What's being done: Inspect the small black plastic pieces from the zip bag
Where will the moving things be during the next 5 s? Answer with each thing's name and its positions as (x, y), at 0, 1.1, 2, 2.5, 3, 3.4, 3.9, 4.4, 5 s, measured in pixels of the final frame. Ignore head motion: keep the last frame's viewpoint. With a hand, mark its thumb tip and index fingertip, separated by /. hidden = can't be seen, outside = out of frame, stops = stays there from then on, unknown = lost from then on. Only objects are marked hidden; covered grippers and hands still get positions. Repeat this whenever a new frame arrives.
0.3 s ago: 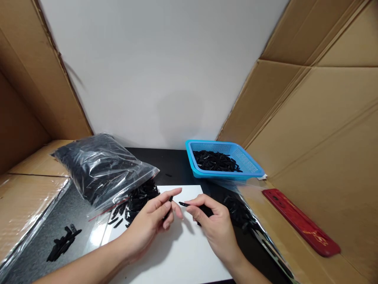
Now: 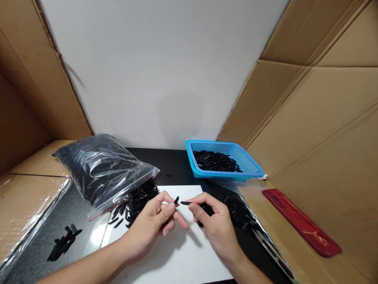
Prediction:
handful of black plastic pieces: (167, 208) (167, 212) (173, 207) (176, 208) (173, 204) (175, 205) (174, 207) (166, 210) (175, 209)
left hand: (178, 199)/(171, 209) (182, 211)/(184, 206) (182, 206)/(181, 203) (182, 209)/(178, 204) (176, 197)/(172, 207) (176, 197)/(170, 213) (176, 197)/(170, 214) (175, 211)/(177, 190) (179, 202)/(173, 198)
right hand: (188, 202)/(190, 208) (187, 201)/(193, 212) (189, 198)/(194, 209) (183, 207)/(179, 206) (187, 199)/(190, 209) (190, 196)/(193, 207) (180, 211)/(180, 206) (184, 203)/(182, 206) (198, 194)/(198, 207)

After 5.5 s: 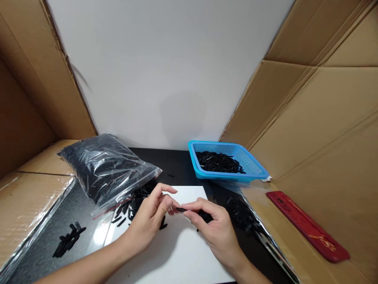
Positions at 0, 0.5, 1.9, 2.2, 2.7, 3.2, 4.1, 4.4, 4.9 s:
handful of black plastic pieces: hidden hidden (152, 198) (158, 217) (167, 214) (167, 212) (167, 221) stops
small black plastic piece: hidden hidden (167, 210) (181, 199) (180, 211) (185, 208) (188, 210) (187, 210) (183, 210)
left hand: (175, 197)/(177, 196) (174, 215)/(169, 212) (160, 182)/(163, 188) (173, 194)/(167, 206) (184, 207)/(182, 214) (181, 199)/(174, 215) (180, 198)/(171, 216) stops
right hand: (184, 210)/(181, 210) (190, 199)/(189, 210) (170, 215)/(165, 214) (181, 203)/(181, 204) (183, 212)/(180, 213) (189, 208)/(188, 210) (193, 202)/(196, 218) (193, 202)/(196, 218) (184, 213)/(179, 210)

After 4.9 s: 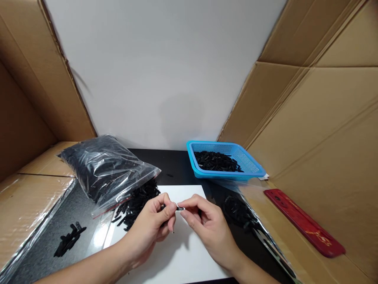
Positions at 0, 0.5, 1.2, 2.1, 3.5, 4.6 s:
bunch of black plastic pieces: hidden hidden (197, 213) (209, 214) (205, 211) (209, 207)
left hand: (179, 198)/(169, 214) (180, 208)/(181, 207) (175, 196)/(174, 211) (184, 206)/(178, 220) (181, 201)/(180, 198) (181, 201)/(184, 199)
right hand: (182, 211)/(177, 208) (185, 205)/(185, 209) (194, 197)/(195, 210) (187, 209)/(186, 207) (184, 207)/(180, 207) (190, 198)/(192, 208)

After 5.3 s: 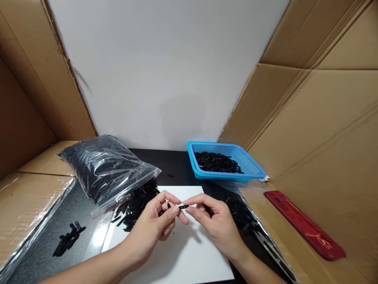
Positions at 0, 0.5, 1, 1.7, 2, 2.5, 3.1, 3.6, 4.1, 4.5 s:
handful of black plastic pieces: (164, 212) (165, 215) (165, 219) (163, 215) (164, 211) (162, 210) (164, 222) (166, 222) (171, 232) (168, 230)
left hand: (183, 202)/(180, 208) (184, 203)/(178, 210) (183, 202)/(184, 200) (181, 206)/(181, 200) (180, 198)/(174, 213) (179, 197)/(174, 210) (175, 206)/(178, 203) (180, 199)/(182, 224) (187, 209)/(189, 234) (183, 205)/(184, 229)
right hand: (187, 208)/(182, 208) (189, 202)/(191, 211) (200, 194)/(201, 207) (187, 204)/(184, 206) (189, 201)/(189, 209) (189, 201)/(192, 211) (188, 206)/(184, 207) (190, 201)/(190, 211) (193, 199)/(193, 206) (189, 206)/(187, 209)

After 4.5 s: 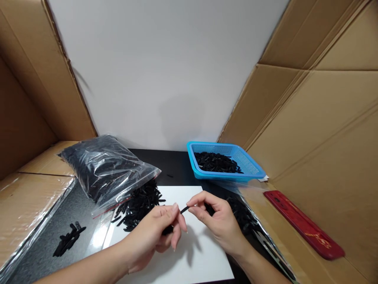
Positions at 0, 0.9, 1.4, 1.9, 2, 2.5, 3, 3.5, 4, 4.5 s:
handful of black plastic pieces: (168, 230) (168, 221) (167, 227) (164, 226) (163, 228) (172, 221) (169, 222) (170, 225) (170, 220) (165, 211)
bunch of black plastic pieces: (209, 209) (210, 207) (210, 210) (208, 210) (209, 210) (211, 206) (203, 217) (207, 212) (214, 208) (215, 208)
left hand: (183, 204)/(184, 228) (185, 203)/(182, 216) (183, 205)/(184, 207) (177, 201)/(180, 217) (176, 202)/(178, 222) (186, 221)/(188, 214) (188, 215)/(185, 196) (186, 210)/(190, 201) (191, 212)/(186, 216) (187, 204)/(186, 209)
right hand: (189, 206)/(187, 209) (192, 198)/(192, 207) (200, 188)/(204, 202) (186, 206)/(182, 207) (187, 204)/(185, 208) (196, 196)/(196, 204) (182, 216)/(175, 217) (185, 209)/(181, 212) (192, 203)/(188, 203) (192, 203)/(189, 203)

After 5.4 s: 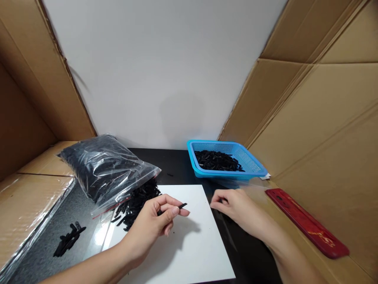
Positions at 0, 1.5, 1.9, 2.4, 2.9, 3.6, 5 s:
handful of black plastic pieces: (162, 213) (167, 216) (162, 212) (168, 221) (166, 213) (160, 212) (157, 215)
bunch of black plastic pieces: hidden (198, 204) (198, 203) (189, 216) (197, 202) (197, 204) (194, 208)
left hand: (184, 204)/(181, 209) (181, 219)/(180, 209) (174, 206)/(173, 210) (181, 220)/(179, 199) (176, 211)/(178, 199) (174, 201)/(169, 216) (173, 209)/(171, 212)
right hand: (211, 203)/(214, 211) (182, 199)/(191, 209) (183, 198)/(190, 207) (174, 216)/(167, 217) (180, 199)/(181, 206) (178, 204)/(177, 204) (177, 207)/(176, 209)

